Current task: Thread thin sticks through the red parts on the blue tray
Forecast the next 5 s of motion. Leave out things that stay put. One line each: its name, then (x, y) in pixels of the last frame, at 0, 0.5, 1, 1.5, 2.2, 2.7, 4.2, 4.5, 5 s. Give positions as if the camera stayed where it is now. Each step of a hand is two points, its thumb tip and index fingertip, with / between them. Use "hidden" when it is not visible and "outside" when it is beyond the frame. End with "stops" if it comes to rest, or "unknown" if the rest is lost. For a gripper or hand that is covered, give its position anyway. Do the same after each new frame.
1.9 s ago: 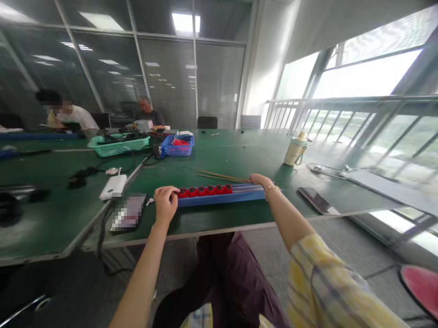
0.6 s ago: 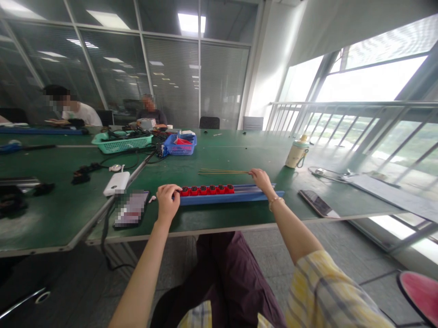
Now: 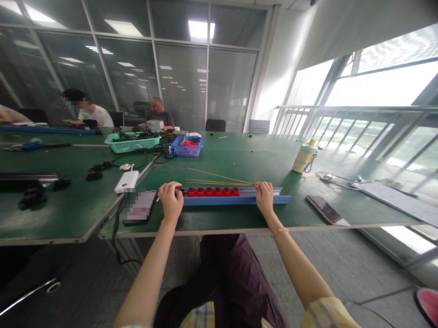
bunch of thin golden sticks: (223, 179) (224, 182) (224, 185) (225, 186) (227, 186) (233, 177) (226, 187) stops
left hand: (176, 191)/(182, 187) (180, 190)/(184, 186) (183, 190)/(189, 191) (184, 190)/(190, 191) (184, 191)/(190, 191) (184, 191)/(190, 191) (185, 191)/(192, 188) stops
right hand: (258, 186)/(253, 189) (258, 187)/(256, 192) (258, 187)/(256, 193) (258, 186)/(256, 191) (264, 186)/(260, 190) (270, 185)/(265, 189) (263, 186)/(259, 190) stops

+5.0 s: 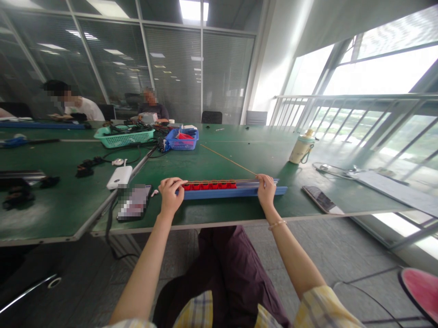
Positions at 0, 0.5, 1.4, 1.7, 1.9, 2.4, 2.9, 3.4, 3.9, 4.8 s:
left hand: (180, 185)/(187, 182) (176, 185)/(179, 176) (179, 185)/(185, 181) stops

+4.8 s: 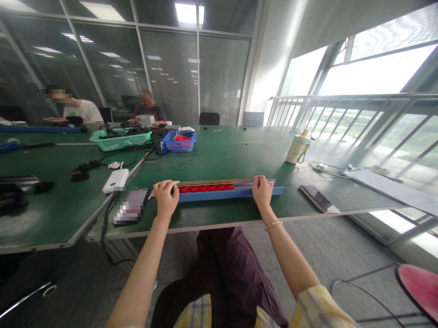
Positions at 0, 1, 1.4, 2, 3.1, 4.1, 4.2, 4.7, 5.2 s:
right hand: (257, 178)/(255, 179) (256, 178)/(253, 175) (255, 178)/(251, 176) (257, 177)/(253, 177) (257, 168)/(253, 169) (257, 180)/(249, 180) (258, 180)/(249, 179) (260, 175)/(255, 173) (252, 178)/(252, 182)

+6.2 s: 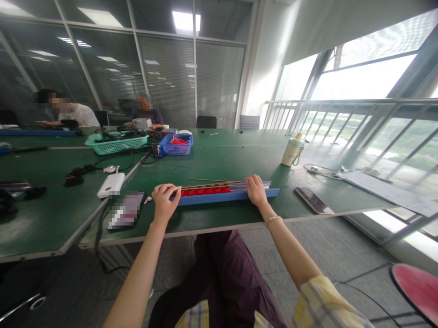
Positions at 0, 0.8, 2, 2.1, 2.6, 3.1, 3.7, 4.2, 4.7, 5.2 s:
right hand: (247, 181)/(244, 183) (255, 182)/(247, 179) (263, 179)/(258, 180) (262, 179)/(257, 180) (257, 180)/(253, 179) (257, 185)/(248, 182) (256, 185)/(247, 181) (262, 183)/(256, 178) (247, 184)/(245, 179) (245, 185)/(243, 186)

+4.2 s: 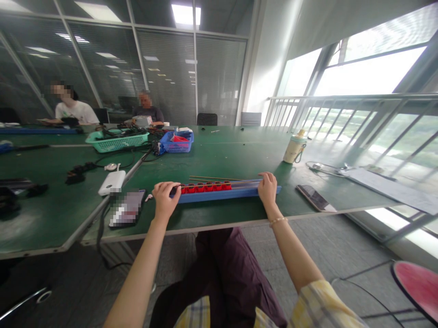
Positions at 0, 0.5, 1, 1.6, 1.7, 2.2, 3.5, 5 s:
right hand: (263, 181)/(257, 175) (249, 182)/(247, 177) (246, 183)/(244, 184) (256, 179)/(252, 180) (256, 179)/(252, 180) (251, 181)/(247, 183) (244, 182)/(241, 182) (242, 181)/(237, 179)

